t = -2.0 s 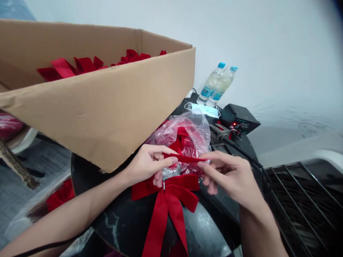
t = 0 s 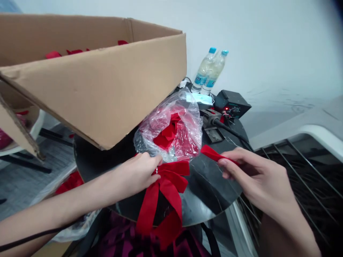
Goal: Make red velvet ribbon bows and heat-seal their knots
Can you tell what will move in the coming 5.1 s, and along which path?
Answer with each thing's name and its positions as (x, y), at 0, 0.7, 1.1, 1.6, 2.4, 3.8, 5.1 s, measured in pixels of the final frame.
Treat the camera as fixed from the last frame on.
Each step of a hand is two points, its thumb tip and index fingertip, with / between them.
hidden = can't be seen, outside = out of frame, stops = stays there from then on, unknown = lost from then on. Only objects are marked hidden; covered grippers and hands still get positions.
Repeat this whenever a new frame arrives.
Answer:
red velvet ribbon bow: (163, 178) (148, 212) (145, 202) (157, 189) (182, 159) (180, 147) (181, 147)
short red velvet strip: (215, 156) (178, 188) (173, 221) (172, 212) (216, 172) (183, 150) (183, 149)
left hand: (161, 175)/(162, 171) (146, 214)/(141, 199) (146, 208)/(143, 200) (161, 196)/(158, 178) (186, 151)/(179, 155) (181, 144)/(172, 147) (180, 144)/(173, 147)
right hand: (220, 162)/(220, 162) (181, 190)/(180, 193) (178, 225)/(176, 231) (174, 213)/(182, 215) (220, 174)/(218, 174) (183, 155)/(181, 158) (184, 153)/(185, 161)

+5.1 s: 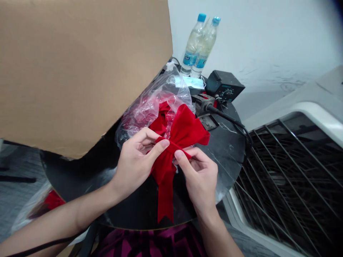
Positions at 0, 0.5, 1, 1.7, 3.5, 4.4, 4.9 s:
red velvet ribbon bow: (171, 145) (172, 144) (176, 146) (173, 158) (168, 150) (168, 156) (162, 172)
short red velvet strip: (175, 146) (174, 145) (178, 147) (174, 165) (172, 149) (175, 153) (170, 160)
left hand: (171, 140)/(162, 145) (170, 140)/(160, 146) (173, 145)/(165, 136) (172, 166)/(172, 154) (173, 151)/(162, 152) (173, 152)/(166, 156) (175, 160)/(171, 146)
right hand: (177, 151)/(179, 159) (177, 150)/(182, 159) (181, 151)/(186, 157) (178, 164)/(187, 167) unknown

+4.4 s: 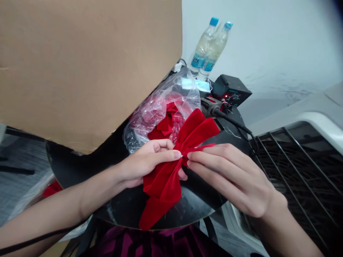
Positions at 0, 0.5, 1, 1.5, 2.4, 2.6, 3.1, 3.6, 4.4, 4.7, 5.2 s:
red velvet ribbon bow: (178, 157) (171, 173) (163, 177) (159, 184) (170, 164) (172, 164) (172, 154) (172, 147) (176, 148) (177, 148) (170, 139)
short red velvet strip: (185, 154) (180, 161) (174, 163) (170, 166) (180, 158) (180, 158) (180, 148) (174, 144) (177, 147) (179, 148) (172, 136)
left hand: (183, 153)/(175, 157) (185, 162)/(179, 147) (177, 166)/(175, 145) (179, 180)/(178, 148) (177, 165)/(173, 161) (178, 165)/(174, 158) (180, 152)/(169, 151) (174, 145)/(167, 142) (176, 153)/(172, 144) (179, 154)/(174, 143) (169, 137)/(166, 132)
right hand: (206, 175)/(189, 171) (200, 173)/(183, 168) (185, 165)/(177, 166) (179, 167)/(172, 164) (193, 162)/(188, 156) (188, 166)/(185, 159) (192, 159)/(187, 155) (176, 154)/(173, 155) (181, 159)/(177, 161) (183, 161)/(178, 159) (191, 214)/(192, 216)

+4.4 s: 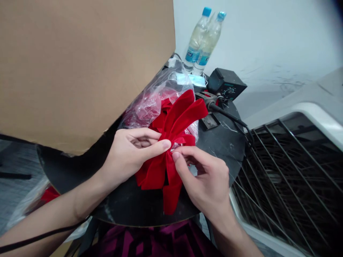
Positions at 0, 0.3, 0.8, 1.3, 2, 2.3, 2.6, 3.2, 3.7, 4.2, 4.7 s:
red velvet ribbon bow: (170, 144) (172, 144) (165, 136) (167, 140) (170, 144) (169, 142) (171, 138) (174, 140) (171, 138) (169, 140) (168, 140)
short red velvet strip: (172, 143) (174, 144) (166, 132) (169, 136) (173, 140) (174, 136) (172, 140) (171, 139) (169, 137) (167, 139) (165, 140)
black soldering iron: (214, 107) (214, 107) (214, 107) (214, 107) (214, 107) (214, 107) (214, 107) (214, 107) (252, 116) (219, 167) (198, 165)
left hand: (171, 150)/(166, 140) (174, 150)/(168, 139) (162, 133)/(159, 128) (166, 140)/(159, 124) (168, 147)/(158, 137) (169, 146)/(155, 139) (168, 143)/(167, 137) (169, 143)/(169, 135) (169, 141)/(169, 133) (165, 142)/(168, 135) (164, 143)/(168, 135)
right hand: (176, 155)/(172, 157) (179, 157)/(173, 156) (189, 209)/(190, 210) (173, 150)/(169, 147) (187, 141)/(181, 139) (192, 143)/(185, 140) (178, 150)/(178, 153) (212, 114)/(222, 106) (244, 115)/(251, 112) (219, 161)/(226, 156) (198, 157)/(204, 161)

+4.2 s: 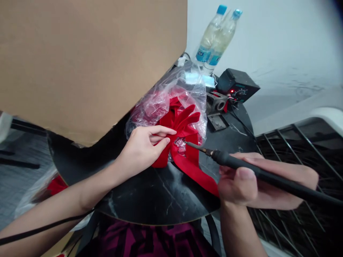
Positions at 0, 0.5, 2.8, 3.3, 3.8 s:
black soldering iron: (241, 166) (217, 161) (205, 166) (204, 167) (277, 129)
right hand: (231, 163)/(240, 157) (208, 157)/(215, 161) (202, 164)/(206, 170) (194, 160)/(198, 165) (278, 123)/(285, 126)

